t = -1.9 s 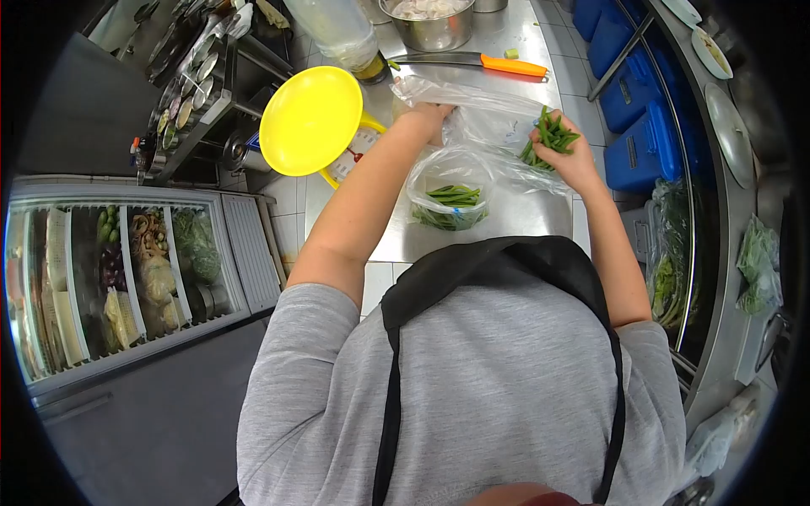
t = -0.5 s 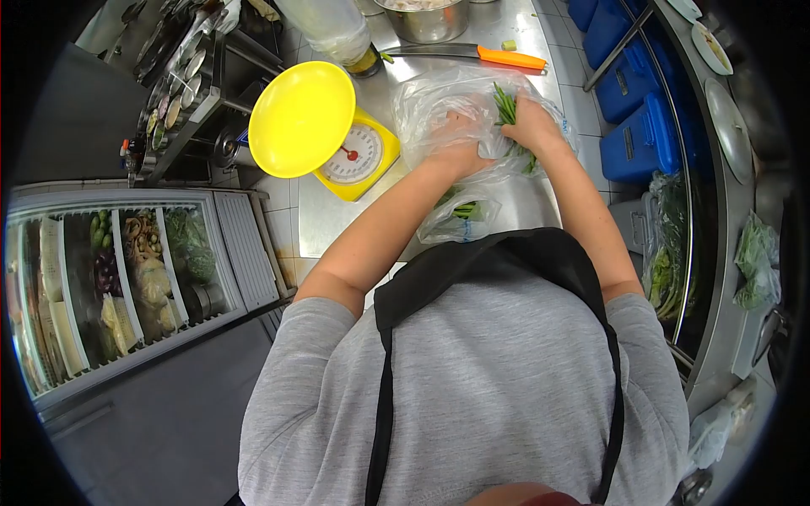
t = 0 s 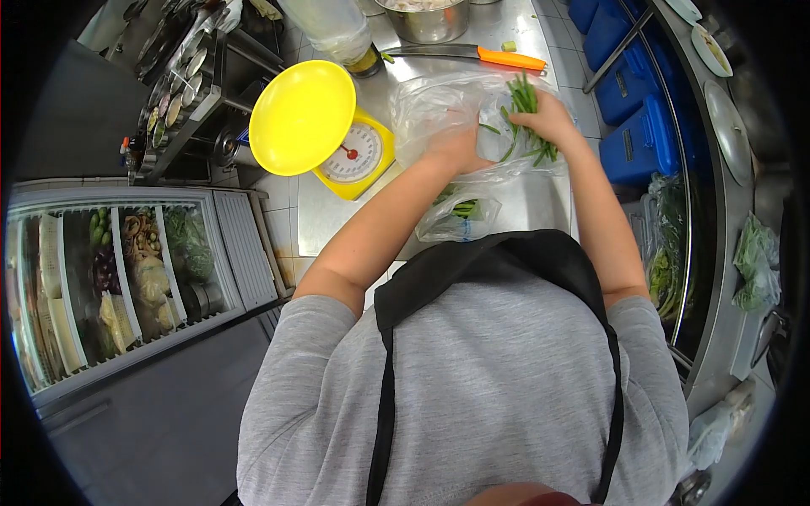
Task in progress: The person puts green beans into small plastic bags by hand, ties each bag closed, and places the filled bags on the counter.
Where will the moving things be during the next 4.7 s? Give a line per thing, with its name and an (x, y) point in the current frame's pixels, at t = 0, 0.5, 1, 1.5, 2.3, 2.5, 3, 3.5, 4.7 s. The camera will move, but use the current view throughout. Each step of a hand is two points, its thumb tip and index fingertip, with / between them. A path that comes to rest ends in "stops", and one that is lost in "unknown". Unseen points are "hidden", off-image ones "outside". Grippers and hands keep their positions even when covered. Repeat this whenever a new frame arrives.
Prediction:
bunch of green beans: (532, 120) (523, 119) (553, 120) (509, 154) (492, 114) (444, 142) (415, 176) (423, 192) (431, 194)
small clear bag of green beans: (459, 211) (459, 211) (459, 211) (459, 211) (437, 206) (443, 206) (418, 206) (430, 219) (431, 195)
left hand: (490, 168)/(476, 103) (491, 168)/(474, 103) (492, 170)/(478, 107) (495, 175)/(474, 109) (424, 206)/(425, 174) (434, 193)/(437, 159) (398, 185)/(400, 148) (400, 187)/(412, 154) (407, 209)/(415, 159)
right hand: (518, 119)/(525, 102) (522, 126)/(529, 109) (539, 114)/(540, 92) (516, 160)/(507, 147) (476, 97)/(470, 86) (416, 144)/(412, 128) (412, 190)/(390, 162) (430, 203)/(421, 193) (502, 200)/(510, 190)

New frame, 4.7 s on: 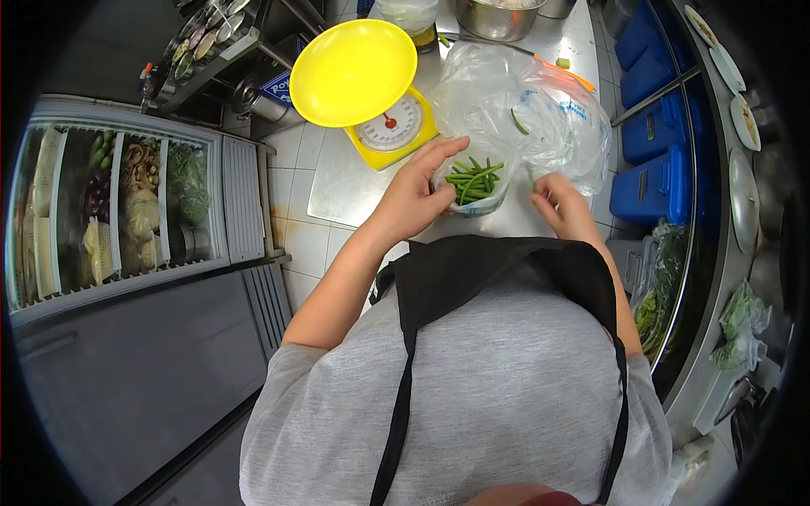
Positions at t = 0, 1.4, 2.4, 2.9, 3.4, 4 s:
large clear plastic bag: (525, 116) (547, 123) (517, 115) (354, 143) (332, 176) (381, 206)
left hand: (446, 189)/(466, 142) (530, 115)/(534, 100) (511, 95)/(517, 93) (335, 133)/(332, 102) (311, 144)/(318, 125) (379, 180)/(373, 144)
right hand: (532, 205)/(541, 197) (543, 149)/(565, 105) (511, 112)/(510, 99) (564, 60)/(563, 54) (447, 44)/(442, 43) (510, 143)/(514, 135)

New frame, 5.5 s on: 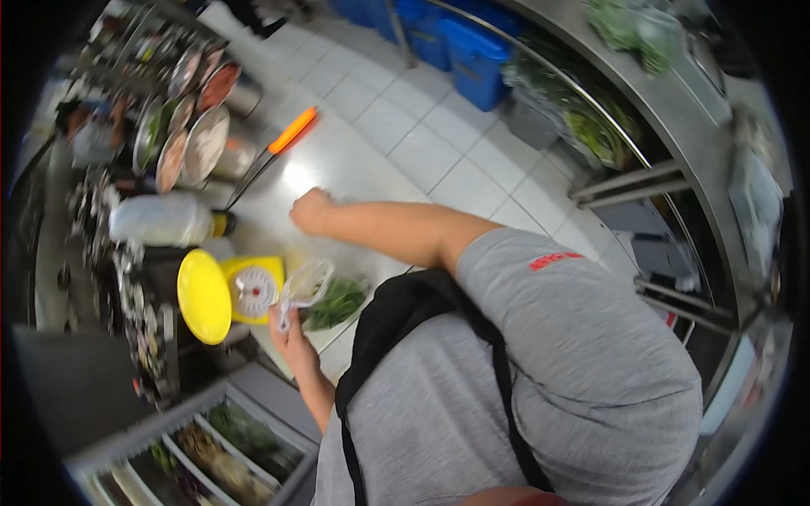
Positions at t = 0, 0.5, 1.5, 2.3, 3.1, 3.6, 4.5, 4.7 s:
small clear bag of green beans: (327, 299) (425, 243) (678, 208) (548, 340) (300, 279) (287, 321) (311, 329) (318, 312)
left hand: (291, 309)/(280, 297) (372, 239)/(369, 237) (659, 206)/(656, 202) (504, 342)/(503, 336) (268, 279)/(262, 273) (265, 306)/(251, 295) (322, 302)/(336, 297) (301, 281)/(322, 280)
right hand: (307, 220)/(309, 218) (574, 184)/(572, 181) (698, 218)/(695, 216) (543, 309)/(547, 289) (270, 209)/(268, 212) (282, 284)/(269, 282) (245, 273)/(245, 266) (267, 269)/(271, 268)

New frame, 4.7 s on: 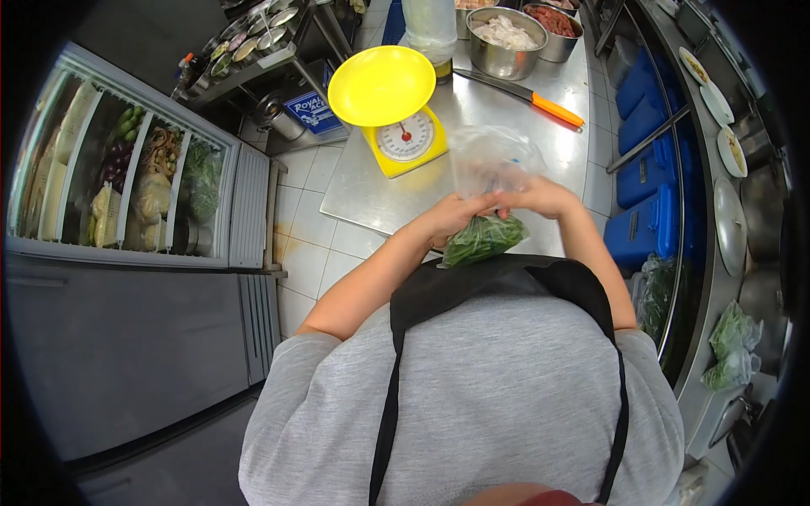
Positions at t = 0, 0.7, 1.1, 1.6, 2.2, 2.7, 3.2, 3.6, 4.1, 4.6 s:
small clear bag of green beans: (485, 228) (492, 187) (488, 186) (474, 213) (498, 221) (544, 155) (514, 159) (645, 129) (517, 120) (531, 152)
left hand: (498, 195)/(503, 214) (487, 146)/(490, 136) (481, 143)/(481, 137) (510, 201)/(511, 187) (515, 222)/(520, 199) (513, 136)/(520, 101) (511, 136)/(514, 113) (633, 74)/(598, 78) (522, 101)/(504, 97) (529, 129)/(519, 121)
right hand: (501, 159)/(491, 158) (515, 150)/(521, 142) (510, 157)/(514, 145) (486, 141)/(479, 137) (503, 134)/(483, 144) (512, 164)/(502, 137) (554, 132)/(523, 93) (585, 94)/(573, 92) (520, 112)/(532, 122) (556, 102)/(543, 111)

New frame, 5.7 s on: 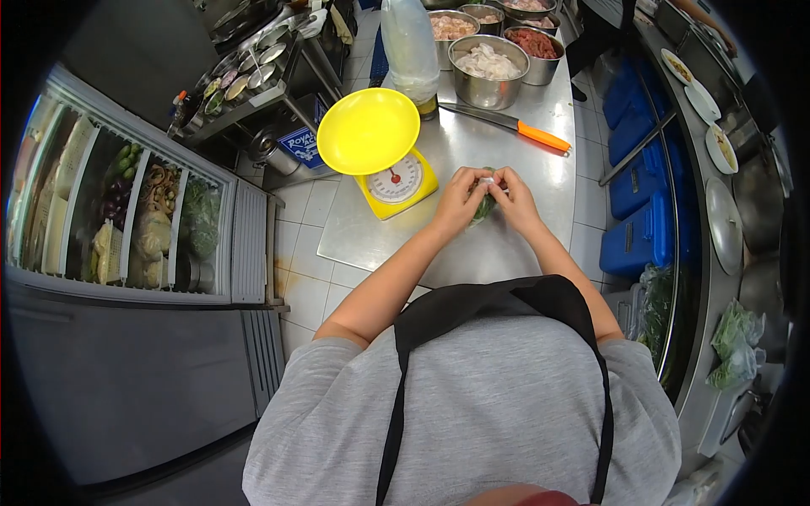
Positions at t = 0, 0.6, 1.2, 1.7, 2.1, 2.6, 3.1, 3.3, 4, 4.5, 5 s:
small clear bag of green beans: (483, 200) (479, 204) (504, 152) stops
small clear bag of green beans: (735, 368) (735, 368) (735, 368) (735, 368) (735, 368) (735, 368) (735, 369) (738, 373) (571, 274) (546, 241) (521, 253)
yellow kitchen scale: (377, 149) (377, 149) (377, 148) (384, 131) (395, 110) stops
roll of plastic bags on a bottle: (410, 51) (410, 51) (410, 51) (405, 30) (421, 16) (425, 28) stops
left hand: (480, 184)/(484, 177) (469, 188)/(469, 180) (383, 171)/(342, 153) (381, 156)/(369, 140) (382, 128)/(378, 116) (384, 122)/(371, 106) (431, 135)/(403, 112) (476, 143)/(458, 111) (571, 254)/(560, 176) (520, 207)/(517, 193) (466, 167)/(447, 125)
right hand: (488, 184)/(494, 182) (474, 209)/(484, 189) (410, 63)/(453, 13) (394, 38)/(420, 9) (418, 32)/(444, 4) (696, 278)/(703, 282) (738, 353)/(759, 348) (746, 385)/(746, 384) (626, 239)/(624, 253) (558, 204)/(565, 195) (536, 228)/(528, 218)

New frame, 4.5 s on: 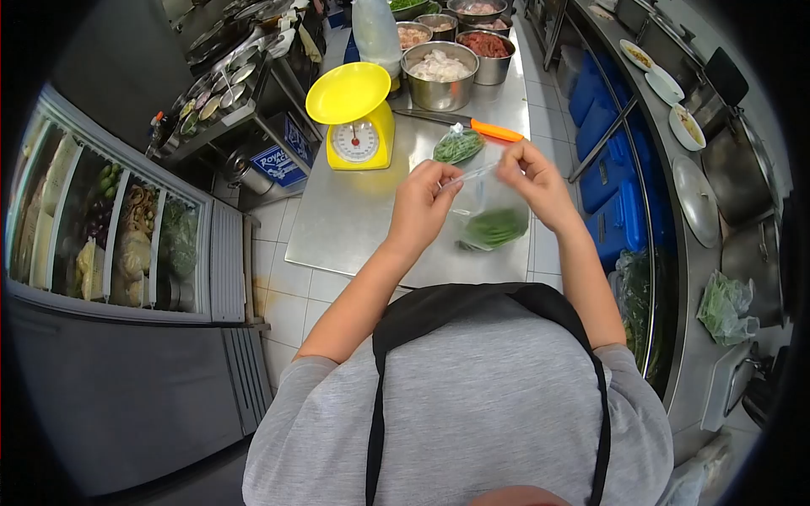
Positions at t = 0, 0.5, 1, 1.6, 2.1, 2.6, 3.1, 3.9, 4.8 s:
small clear bag of green beans: (491, 218) (472, 235) (486, 237) (469, 224) (475, 227) (478, 232) (476, 196) (464, 187) (467, 213)
left hand: (461, 187)/(458, 175) (398, 150)/(381, 116) (500, 236)/(511, 222) (483, 222)/(487, 216) (489, 223)/(497, 225) (490, 218)/(490, 210) (472, 143)/(489, 153) (463, 156)/(459, 152) (475, 198)/(475, 211)
right hand: (495, 178)/(504, 171) (483, 208)/(473, 199) (439, 185)/(450, 177) (467, 173)/(454, 177) (470, 165)/(459, 182) (479, 185)/(467, 187) (499, 195)/(467, 229) (487, 187)/(511, 141) (524, 178)/(510, 181)

